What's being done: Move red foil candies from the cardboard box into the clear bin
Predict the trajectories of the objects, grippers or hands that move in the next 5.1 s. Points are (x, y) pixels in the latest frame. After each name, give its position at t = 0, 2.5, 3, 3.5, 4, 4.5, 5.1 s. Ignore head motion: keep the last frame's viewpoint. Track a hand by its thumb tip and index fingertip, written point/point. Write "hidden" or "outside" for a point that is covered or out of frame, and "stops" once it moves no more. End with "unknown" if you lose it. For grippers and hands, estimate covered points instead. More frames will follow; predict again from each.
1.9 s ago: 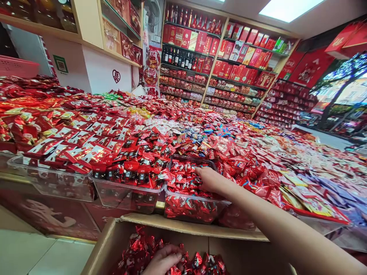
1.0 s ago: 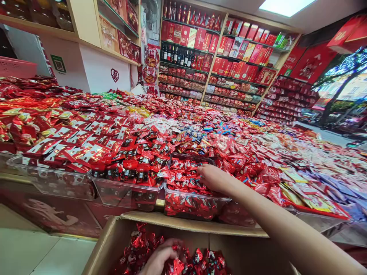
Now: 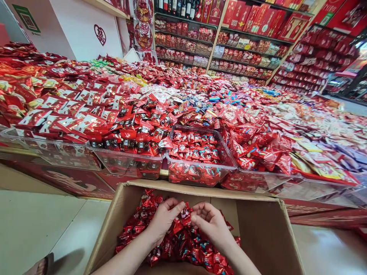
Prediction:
small bunch of red foil candies: (178, 222) hidden (181, 212) (175, 221) (176, 221) (175, 213) (174, 224)
right hand: (192, 217)/(193, 212) (185, 143)/(179, 143) (190, 217)/(189, 212) (198, 214)/(195, 213) (197, 215)/(195, 213) (192, 221)/(187, 214) (199, 155)/(192, 154)

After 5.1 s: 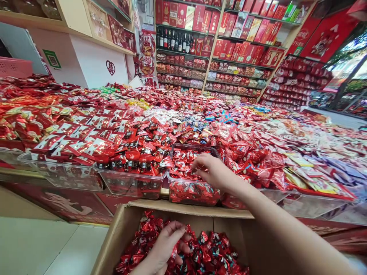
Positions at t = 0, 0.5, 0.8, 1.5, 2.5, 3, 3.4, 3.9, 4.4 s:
left hand: (187, 227)/(185, 229) (187, 229)/(186, 233) (189, 231)/(187, 235) (190, 234)/(188, 237) (190, 237)/(187, 241) (190, 237)/(187, 240) unknown
right hand: (200, 173)/(193, 172) (186, 177)/(179, 176) (186, 179)/(183, 179) (190, 173)/(186, 174) (195, 171)/(193, 172) (179, 171)/(177, 163) (174, 175)/(176, 162) (177, 165)/(177, 158) (188, 150)/(186, 151)

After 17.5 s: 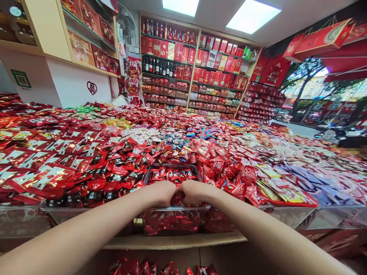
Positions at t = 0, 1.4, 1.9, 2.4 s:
left hand: (170, 208)/(175, 203) (183, 194)/(186, 196) unknown
right hand: (186, 206)/(182, 201) (191, 183)/(193, 187) (196, 182)/(200, 181) (261, 248)/(253, 234)

